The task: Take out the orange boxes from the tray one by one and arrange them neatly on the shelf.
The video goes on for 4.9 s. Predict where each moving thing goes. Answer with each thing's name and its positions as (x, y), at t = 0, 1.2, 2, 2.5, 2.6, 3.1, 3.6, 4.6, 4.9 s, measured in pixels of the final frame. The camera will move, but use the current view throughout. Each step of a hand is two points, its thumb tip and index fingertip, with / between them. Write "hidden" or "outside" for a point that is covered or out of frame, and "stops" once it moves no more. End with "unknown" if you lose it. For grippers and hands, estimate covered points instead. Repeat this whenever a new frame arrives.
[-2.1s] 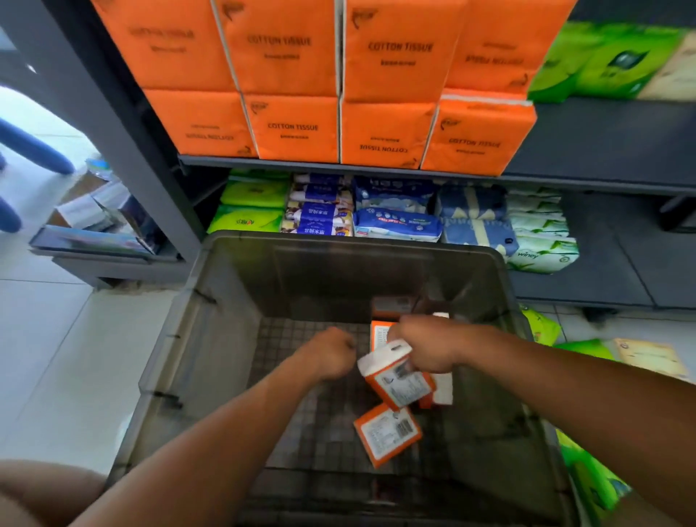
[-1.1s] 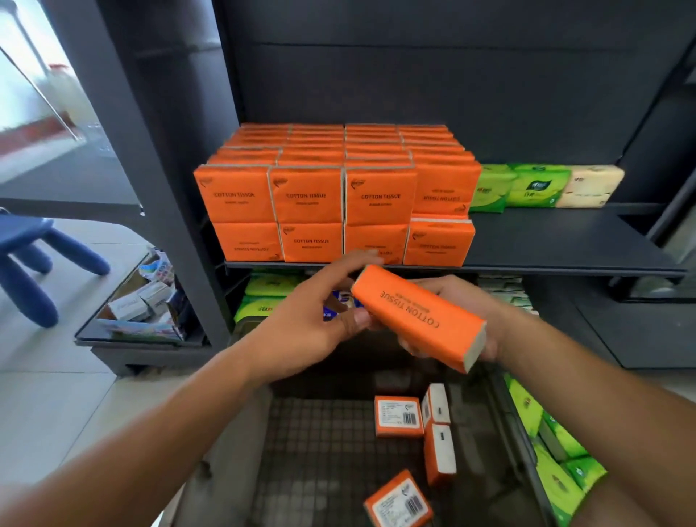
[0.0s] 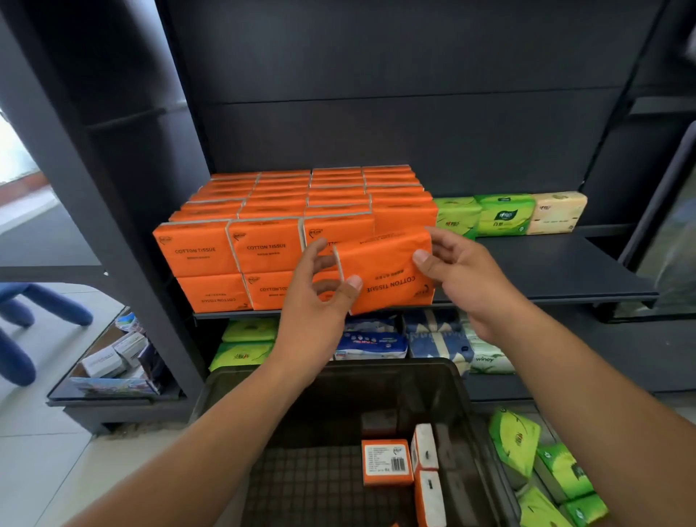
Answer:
orange cotton tissue pack: (386, 272) (407, 237) stops
orange cotton tissue pack: outside outside outside outside outside outside (357, 518) (264, 349) (246, 315)
left hand: (357, 275)/(327, 234) (368, 309)/(385, 258) (367, 333)/(377, 282) (347, 445)/(342, 426) (342, 468)/(337, 461) outside outside/(350, 511) (253, 393)/(251, 311) (229, 356)/(207, 267)
right hand: (416, 251)/(410, 229) (434, 230)/(435, 219) (440, 314)/(437, 302) (408, 458)/(404, 449) (407, 482)/(407, 478) outside (377, 509)/(372, 508) (309, 346)/(311, 321) (300, 292)/(304, 275)

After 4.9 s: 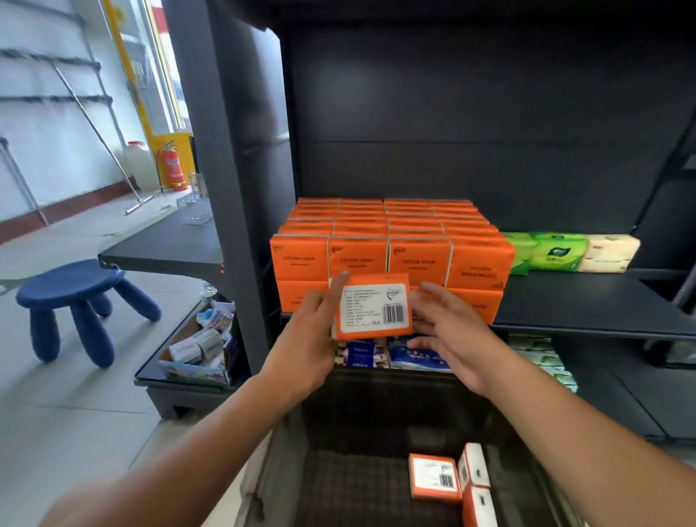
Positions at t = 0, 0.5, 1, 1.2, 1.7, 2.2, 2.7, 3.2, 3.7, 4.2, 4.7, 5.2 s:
orange cotton tissue pack: (373, 306) (349, 245) (335, 179) (329, 166) (316, 176) stops
orange cotton tissue pack: (478, 509) (478, 509) (478, 509) (478, 509) (478, 509) (478, 509) (478, 509) (478, 509) (478, 509) (478, 509) outside (464, 512)
left hand: (344, 341)/(343, 268) (323, 237)/(327, 223) (305, 173)/(298, 149) (308, 164)/(299, 132) (312, 191)/(314, 173) (318, 198)/(315, 179) (329, 191)/(330, 184) (359, 221)/(356, 212) (404, 286)/(399, 292) (410, 390)/(406, 395) (411, 468)/(406, 475) (395, 488)/(393, 496)
right hand: (409, 294)/(411, 281) (385, 232)/(380, 217) (356, 174)/(363, 160) (347, 162)/(354, 151) (330, 174)/(336, 163) (336, 177)/(343, 169) (387, 179)/(387, 164) (436, 216)/(430, 200) (449, 305)/(447, 307) (472, 423)/(474, 434) (471, 498)/(476, 487) (464, 507)/(468, 477)

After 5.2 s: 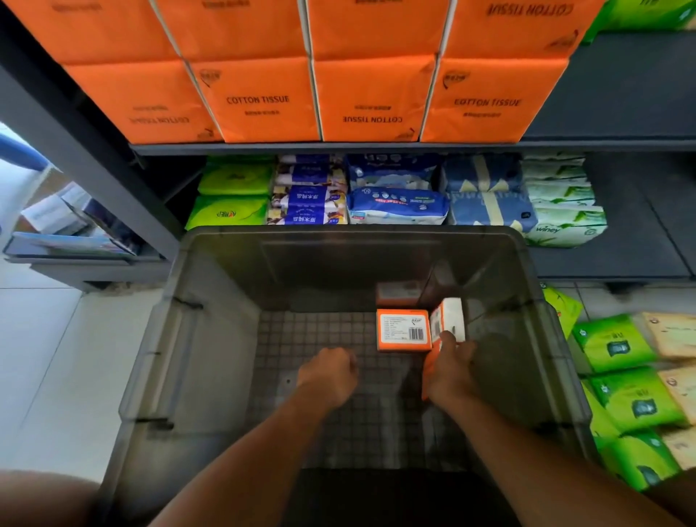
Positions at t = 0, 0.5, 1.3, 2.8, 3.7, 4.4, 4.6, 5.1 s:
orange cotton tissue pack: (432, 367) (381, 329) (327, 157) outside outside stops
left hand: (352, 362)/(351, 366) (338, 343)/(348, 348) (268, 204)/(267, 165) outside outside outside outside (347, 226)/(342, 236)
right hand: (433, 370)/(442, 337) (405, 348)/(408, 301) (388, 164)/(394, 81) outside outside outside outside (467, 252)/(473, 269)

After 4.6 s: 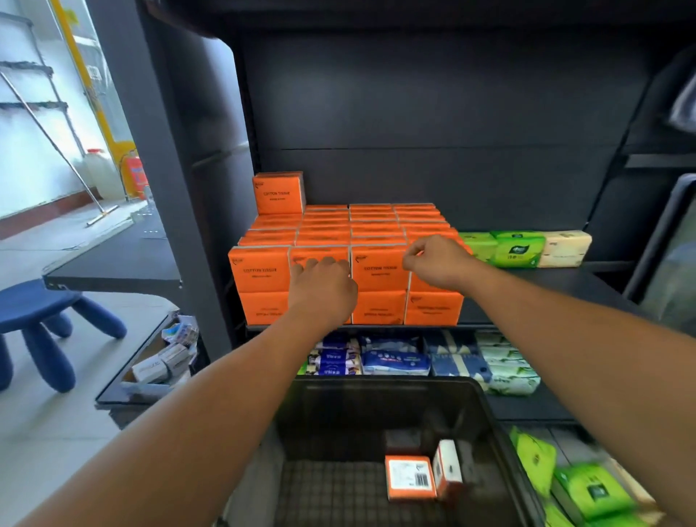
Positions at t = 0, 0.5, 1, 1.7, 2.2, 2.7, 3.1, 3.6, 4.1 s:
orange cotton tissue pack: (447, 467) (447, 467) (440, 456) (439, 448) (412, 451) (376, 415) (360, 362) (335, 275) (299, 210)
left hand: (347, 276)/(344, 271) (371, 368)/(367, 374) (369, 429)/(367, 435) (350, 457)/(346, 466) (351, 468)/(354, 445) (364, 436)/(359, 407) (346, 358)/(338, 342) (312, 265)/(294, 261) (270, 205)/(265, 193)
right hand: (404, 261)/(403, 268) (434, 383)/(439, 393) (432, 458)/(437, 455) (437, 479)/(420, 462) (421, 425)/(413, 420) (397, 400)/(388, 388) (395, 333)/(386, 334) (359, 269)/(358, 255) (320, 202)/(324, 187)

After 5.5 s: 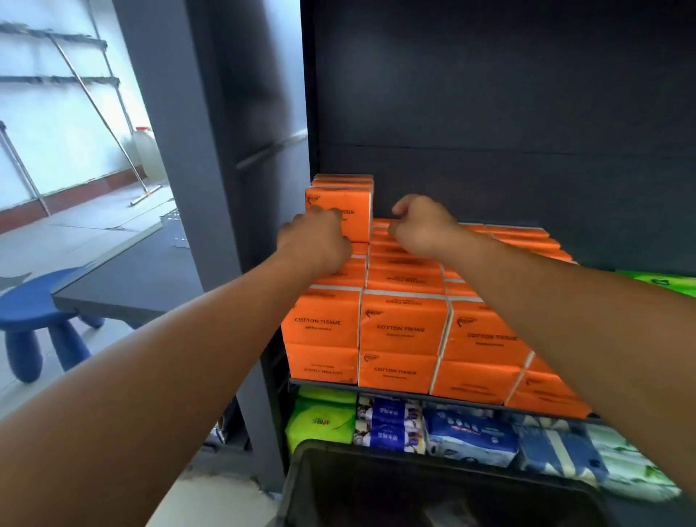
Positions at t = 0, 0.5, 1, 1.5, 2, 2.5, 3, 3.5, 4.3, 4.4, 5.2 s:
orange cotton tissue pack: outside outside outside outside outside outside outside outside (468, 487) (459, 474) (352, 233)
left hand: (341, 236)/(338, 224) (438, 305)/(426, 284) (501, 455)/(492, 448) outside outside outside outside outside/(425, 524) (437, 514)/(418, 449) (421, 487)/(407, 431) (352, 269)/(338, 211)
right hand: (392, 222)/(393, 206) (489, 306)/(480, 297) (580, 480)/(569, 481) outside outside outside outside outside (547, 444)/(512, 437) (536, 431)/(502, 422) (386, 227)/(397, 206)

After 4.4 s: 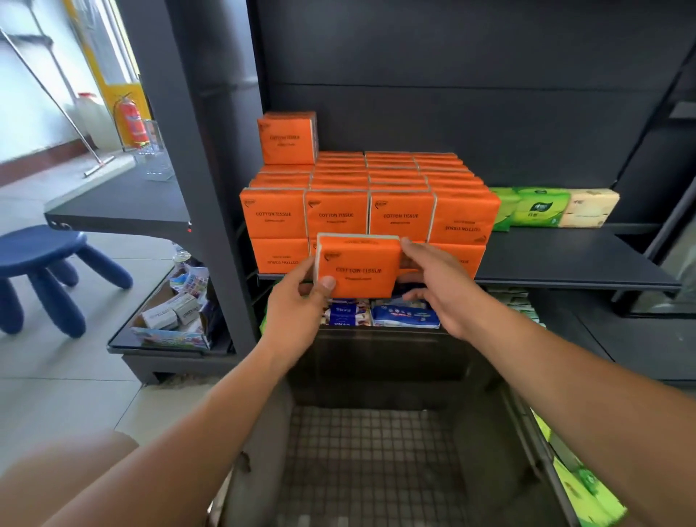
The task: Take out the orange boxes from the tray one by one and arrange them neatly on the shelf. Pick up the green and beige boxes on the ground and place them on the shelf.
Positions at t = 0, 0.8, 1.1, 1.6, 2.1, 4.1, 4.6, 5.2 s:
orange cotton tissue pack: (359, 266) (297, 145) (290, 151) stops
green tissue pack: (537, 405) (537, 405) (537, 405) (537, 405) (537, 405) (538, 412) (574, 404) (628, 302)
left hand: (335, 273)/(330, 254) (291, 161)/(278, 118) (289, 157)/(285, 148) (288, 163)/(281, 162) (383, 155)/(373, 159) unknown
right hand: (403, 237)/(391, 246) (316, 132)/(324, 117) (305, 140)/(311, 126) (316, 143)/(318, 132) (439, 174)/(437, 159) (550, 404)/(543, 399) (606, 404)/(608, 399) (646, 314)/(673, 279)

